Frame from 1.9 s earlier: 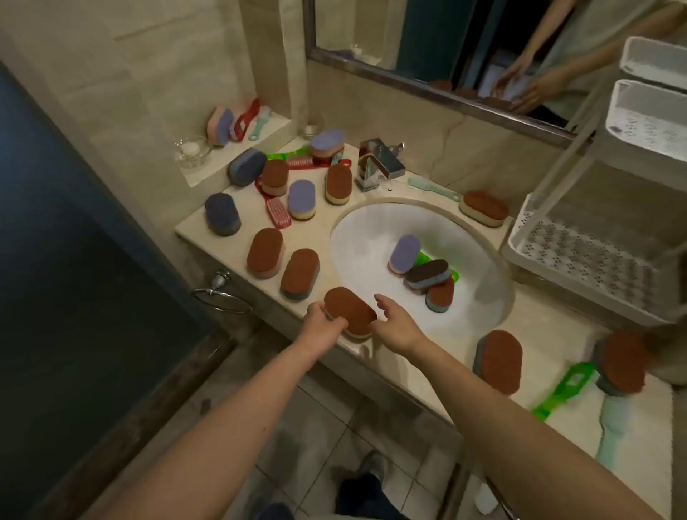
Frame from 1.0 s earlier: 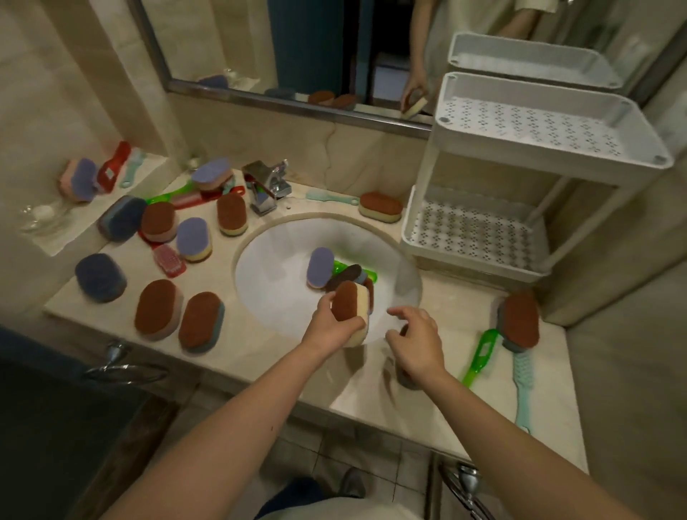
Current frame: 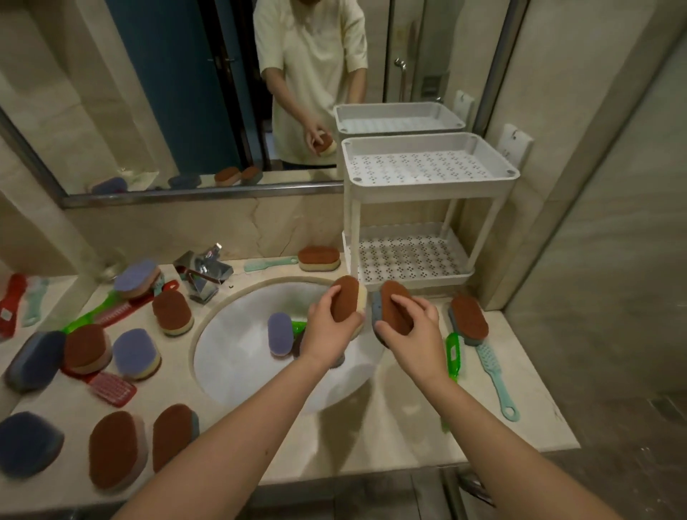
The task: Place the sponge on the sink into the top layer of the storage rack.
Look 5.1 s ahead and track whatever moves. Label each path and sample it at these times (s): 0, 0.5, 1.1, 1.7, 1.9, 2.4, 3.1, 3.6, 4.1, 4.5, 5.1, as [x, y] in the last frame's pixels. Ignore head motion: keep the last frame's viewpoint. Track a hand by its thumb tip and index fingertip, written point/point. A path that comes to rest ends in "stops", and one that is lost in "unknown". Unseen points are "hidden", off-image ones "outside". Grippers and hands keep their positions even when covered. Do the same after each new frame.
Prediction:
brown and yellow oval sponge: [348, 303] [366, 201] [380, 142] [370, 153] stops
brown and blue oval sponge: [392, 310] [415, 198] [418, 138] [400, 153] stops
purple, pink and brown oval sponge: [280, 335] [280, 335] [280, 335] [280, 335] [280, 335] [280, 335] [280, 335] [278, 314] [280, 328] [283, 321] [295, 309]
black, blue and brown oval sponge: [310, 338] [310, 338] [310, 338] [310, 338] [310, 338] [310, 338] [310, 338] [306, 336] [310, 351] [317, 336] [318, 308]
left hand: [361, 309]/[339, 282] [381, 228]/[355, 178] [401, 153]/[376, 127] [381, 168]/[364, 139] [380, 167]/[361, 140] [372, 142]/[364, 127] [288, 262]/[292, 244] [282, 321]/[280, 312] [286, 335]/[267, 323] [287, 327]/[276, 331] [306, 313]/[292, 320]
right hand: [376, 322]/[391, 294] [398, 224]/[413, 188] [412, 156]/[415, 129] [408, 166]/[400, 142] [408, 165]/[404, 147] [402, 162]/[401, 142] [317, 257]/[303, 254] [310, 325]/[302, 308] [312, 348]/[305, 321] [307, 337]/[322, 320] [306, 303]/[319, 307]

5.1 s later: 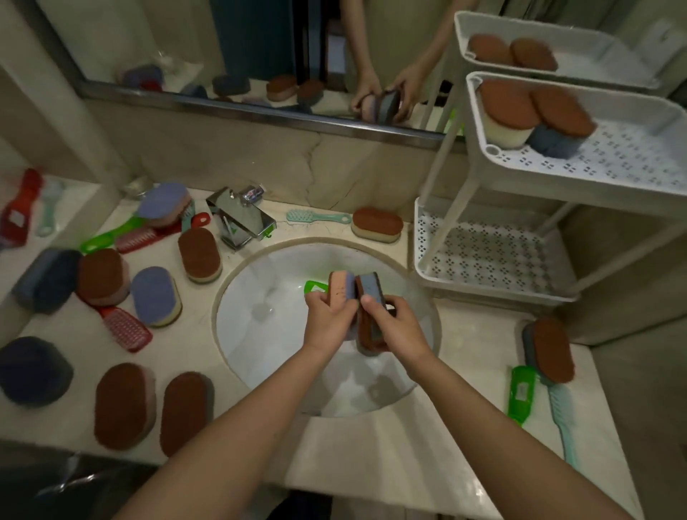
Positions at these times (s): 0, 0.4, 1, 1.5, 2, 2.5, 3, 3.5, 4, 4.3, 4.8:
purple, pink and brown oval sponge: [341, 292] [390, 320] [563, 318] outside outside [657, 108] [656, 121] [633, 125] [618, 129] [612, 134] [617, 131]
black, blue and brown oval sponge: [370, 298] [439, 345] [662, 361] outside outside outside [685, 127] outside stops
left hand: [356, 302]/[335, 302] [402, 329]/[377, 332] [597, 331]/[543, 304] outside outside [682, 135]/[660, 104] [661, 152]/[670, 117] [638, 149]/[645, 83] [591, 135]/[616, 83] [597, 136]/[615, 106] [629, 154]/[629, 116]
right hand: [362, 297]/[373, 300] [440, 344]/[442, 339] [631, 377]/[665, 335] outside outside [675, 133]/outside [679, 150]/outside [640, 154]/[650, 105] [623, 152]/[634, 106] [602, 159]/[608, 116] [625, 157]/[622, 121]

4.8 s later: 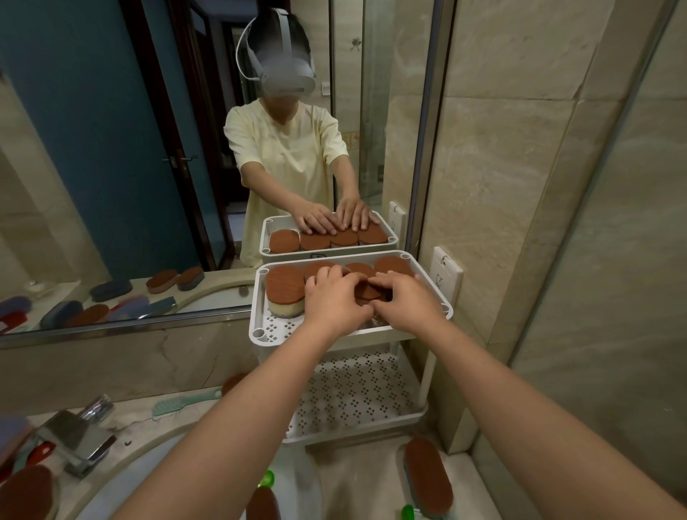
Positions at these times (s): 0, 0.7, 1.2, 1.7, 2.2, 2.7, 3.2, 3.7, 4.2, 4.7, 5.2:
brown and blue oval sponge: [427, 476] [427, 476] [427, 476] [427, 476] [427, 476] [427, 476] [421, 469] [412, 478] outside outside outside
left hand: [370, 300]/[365, 273] [365, 296]/[360, 268] [343, 294]/[361, 265] [351, 282]/[364, 258] [397, 379]/[414, 352] [402, 481]/[411, 449] [413, 492]/[414, 465] [399, 476]/[390, 460] outside outside outside/[188, 517]
right hand: [373, 301]/[365, 277] [401, 292]/[386, 280] [392, 289]/[380, 272] [369, 297]/[368, 279] [434, 378]/[422, 360] [439, 499]/[431, 466] [436, 500]/[431, 471] [421, 489]/[433, 471] outside outside outside/[253, 498]

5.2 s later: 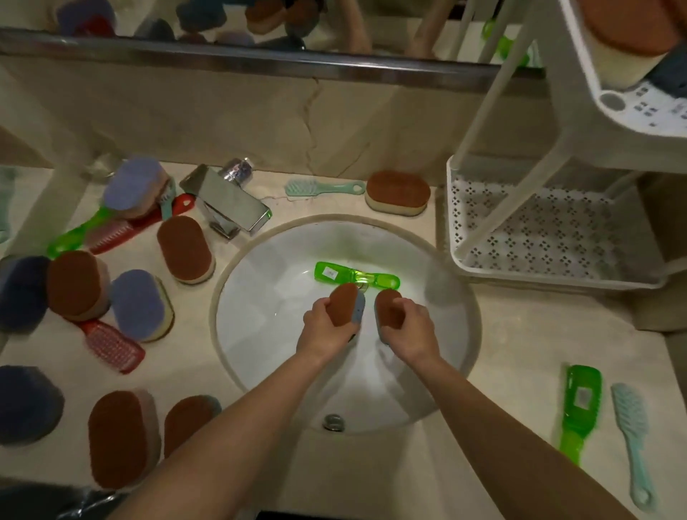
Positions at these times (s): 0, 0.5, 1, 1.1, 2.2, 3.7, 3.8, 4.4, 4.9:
brown and blue oval sponge: [346, 307] [345, 302] [352, 304] [360, 305] [623, 336] outside outside outside outside
brown and blue oval sponge: [389, 311] [386, 312] [390, 318] [393, 317] [657, 321] outside outside outside outside
left hand: [358, 323]/[330, 299] [354, 319]/[331, 298] [362, 315]/[333, 301] [372, 313]/[341, 296] [676, 351]/[593, 306] outside outside outside [454, 352]/[450, 288]
right hand: [385, 330]/[393, 303] [377, 328]/[400, 288] [395, 314]/[397, 295] [399, 318]/[394, 296] outside outside outside outside [530, 347]/[514, 290]

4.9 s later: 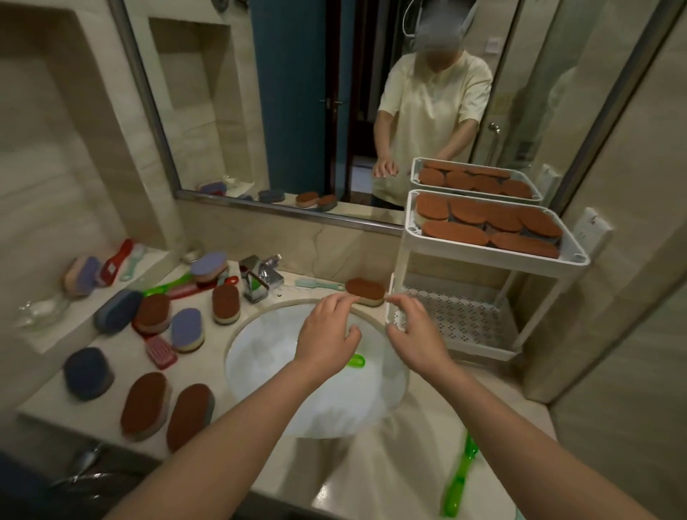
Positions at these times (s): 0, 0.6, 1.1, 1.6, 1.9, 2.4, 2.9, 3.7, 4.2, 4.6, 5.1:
brown and yellow oval sponge: [365, 292] [365, 292] [360, 285] [357, 290] [340, 303] [310, 347] [235, 400] [132, 395] [138, 399] [168, 366] [259, 290]
brown and blue oval sponge: [190, 416] [190, 416] [190, 416] [190, 416] [190, 416] [190, 416] [190, 416] [191, 416] [199, 412] [219, 367] [301, 293]
left hand: [354, 323]/[356, 294] [334, 293]/[334, 276] [345, 291]/[344, 278] [344, 289]/[342, 283] [327, 302]/[322, 291] [304, 346]/[288, 329] [245, 388]/[200, 378] [146, 390]/[117, 377] [148, 396]/[126, 378] [174, 356]/[160, 349] [265, 284]/[259, 270]
right hand: [389, 323]/[383, 297] [354, 299]/[363, 283] [359, 293]/[372, 285] [358, 294]/[382, 284] [346, 303]/[357, 303] [312, 355]/[314, 345] [241, 427]/[232, 412] [155, 433]/[183, 378] [162, 435]/[187, 390] [200, 373]/[220, 348] [282, 304]/[300, 277]

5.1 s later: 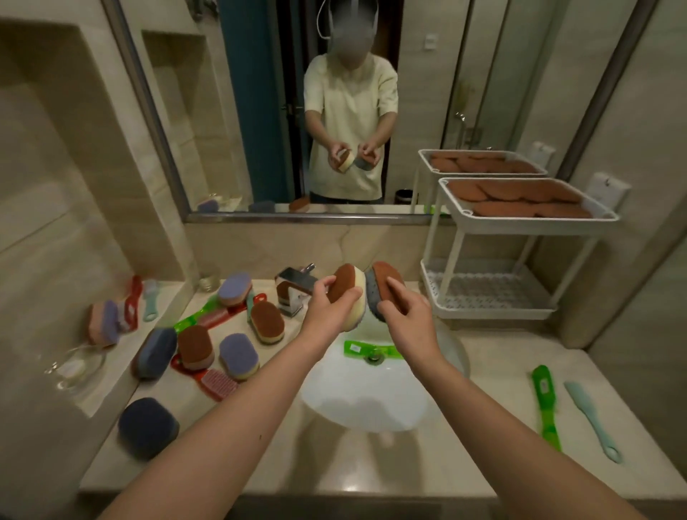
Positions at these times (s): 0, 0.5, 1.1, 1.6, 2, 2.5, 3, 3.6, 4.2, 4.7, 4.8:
brown and yellow oval sponge: [347, 294] [429, 204] [482, 161] [478, 173] [478, 177] [478, 179] [478, 179] hidden hidden hidden hidden
brown and blue oval sponge: [384, 289] [466, 202] [510, 162] [502, 177] [502, 180] [515, 176] [515, 176] hidden hidden hidden hidden
brown and pink oval sponge: [226, 435] [226, 435] [226, 435] [226, 435] [226, 435] [226, 435] [226, 435] [226, 435] [233, 426] [199, 381] [197, 380]
left hand: [358, 286]/[337, 275] [442, 220]/[414, 190] [495, 173]/[467, 150] [488, 184]/[467, 162] [484, 186]/[463, 164] [485, 178]/[460, 159] [397, 243]/[394, 219] [287, 345]/[276, 332] [257, 423]/[208, 413] [218, 376]/[175, 374] [215, 375]/[174, 371]
right hand: [383, 302]/[387, 274] [462, 218]/[470, 188] [508, 169]/[512, 152] [503, 184]/[505, 169] [500, 184]/[507, 168] [512, 178]/[513, 156] [437, 230]/[426, 207] [326, 318]/[308, 305] [258, 372]/[244, 362] [229, 363]/[215, 342] [228, 365]/[210, 353]

